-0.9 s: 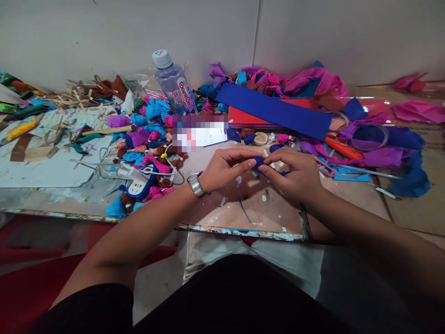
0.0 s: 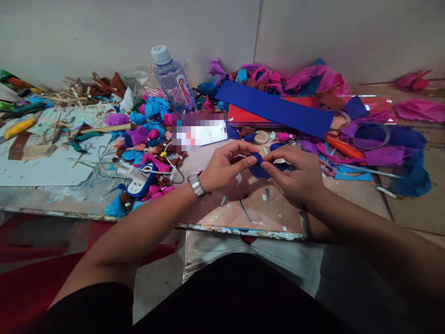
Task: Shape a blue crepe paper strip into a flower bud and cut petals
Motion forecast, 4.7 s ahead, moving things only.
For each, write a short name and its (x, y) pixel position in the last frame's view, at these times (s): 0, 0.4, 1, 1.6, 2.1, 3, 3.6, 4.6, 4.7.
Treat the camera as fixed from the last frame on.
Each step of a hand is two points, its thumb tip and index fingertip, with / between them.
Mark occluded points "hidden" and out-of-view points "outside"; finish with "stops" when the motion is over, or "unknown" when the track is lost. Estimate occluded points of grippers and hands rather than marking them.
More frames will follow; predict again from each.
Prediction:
left hand: (259, 162)/(259, 152) (261, 169)/(262, 155) (258, 162)/(258, 148) (261, 171)/(262, 158) (259, 165)/(258, 154) (261, 169)/(253, 158) (250, 147)/(248, 159) (250, 150)/(250, 151) (258, 166)/(257, 155)
right hand: (262, 164)/(262, 164) (261, 164)/(264, 165) (264, 164)/(263, 163) (262, 167)/(263, 167) (263, 164)/(264, 165) (261, 167)/(256, 155) (264, 176)/(261, 173) (259, 173)/(258, 163) (260, 168)/(262, 157)

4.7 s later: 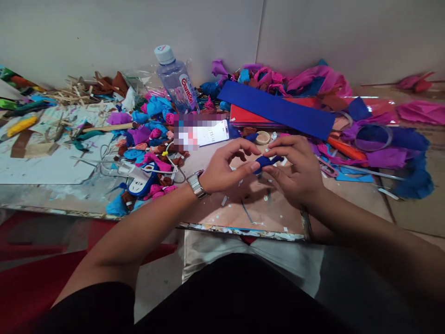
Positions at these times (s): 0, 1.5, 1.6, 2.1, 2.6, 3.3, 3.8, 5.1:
left hand: (260, 166)/(259, 155) (259, 166)/(258, 149) (258, 165)/(257, 152) (261, 175)/(259, 158) (259, 166)/(258, 154) (262, 172)/(264, 157) (258, 165)/(260, 151) (260, 171)/(269, 145)

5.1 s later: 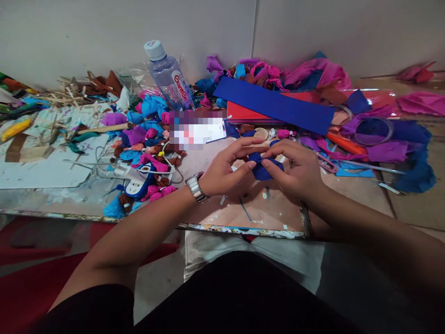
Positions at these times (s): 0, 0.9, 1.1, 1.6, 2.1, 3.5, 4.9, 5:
left hand: (258, 169)/(266, 142) (256, 165)/(262, 139) (255, 166)/(263, 140) (251, 152)/(257, 140) (251, 157)/(258, 139) (254, 174)/(272, 140) (260, 169)/(262, 159) (259, 170)/(262, 160)
right hand: (262, 162)/(264, 162) (260, 165)/(259, 160) (261, 165)/(260, 161) (259, 164)/(264, 168) (259, 167)/(262, 151) (258, 163)/(258, 159) (259, 161)/(265, 162) (259, 162)/(263, 158)

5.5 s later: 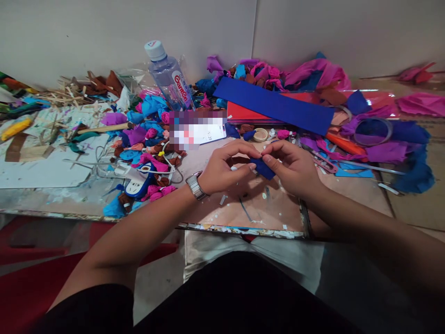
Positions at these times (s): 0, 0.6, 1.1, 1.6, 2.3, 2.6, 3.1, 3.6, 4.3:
small blue crepe paper piece: (263, 168) (262, 149) (258, 145) (260, 155) (261, 162) (259, 163) (260, 161) stops
left hand: (258, 169)/(260, 158) (249, 149)/(245, 143) (246, 150)/(241, 141) (255, 160)/(250, 151) (258, 169)/(257, 160) (257, 169)/(256, 160) (258, 167)/(257, 155) (259, 168)/(260, 152) (259, 163)/(252, 153)
right hand: (262, 157)/(262, 156) (277, 146)/(276, 149) (266, 153)/(272, 156) (263, 159)/(268, 152) (261, 163)/(261, 152) (259, 162)/(260, 157) (257, 166)/(261, 158) (260, 163)/(263, 154) (261, 164)/(263, 154)

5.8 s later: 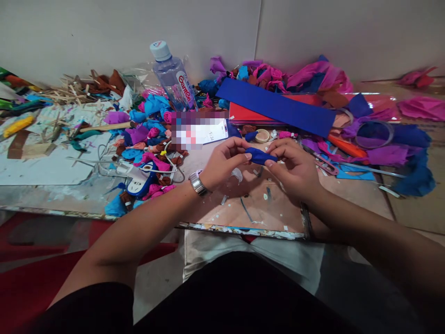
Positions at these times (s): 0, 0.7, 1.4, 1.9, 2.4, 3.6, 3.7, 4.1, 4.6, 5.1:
small blue crepe paper piece: (260, 157) (258, 163) (257, 160) (258, 162) (261, 167) stops
left hand: (252, 157)/(248, 149) (260, 166)/(259, 158) (260, 163)/(259, 154) (257, 163)/(262, 154) (260, 167)/(264, 159) stops
right hand: (265, 162)/(270, 165) (258, 165)/(259, 155) (257, 166)/(261, 154) (254, 170)/(258, 173) (254, 174)/(255, 180) (252, 178)/(253, 181) (252, 177)/(254, 181) (253, 179)/(253, 181) (252, 180)/(252, 180) (253, 173)/(255, 182)

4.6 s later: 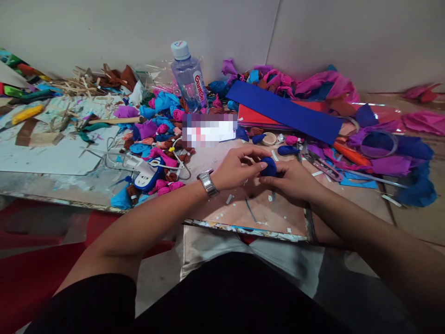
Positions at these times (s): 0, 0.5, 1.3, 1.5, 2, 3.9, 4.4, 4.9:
small blue crepe paper piece: (268, 167) (267, 169) (266, 170) (265, 169) (265, 169) (272, 161) (272, 161) (270, 157)
left hand: (269, 166)/(270, 158) (268, 167)/(270, 161) (267, 166)/(268, 160) (265, 165)/(268, 159) (266, 164)/(268, 159) (276, 172)/(263, 179) (276, 171)/(263, 176) (273, 164)/(263, 175)
right hand: (258, 181)/(258, 181) (261, 174)/(261, 183) (260, 178)/(264, 188) (260, 180)/(265, 191) (260, 180)/(266, 193) (267, 166)/(271, 178) unknown

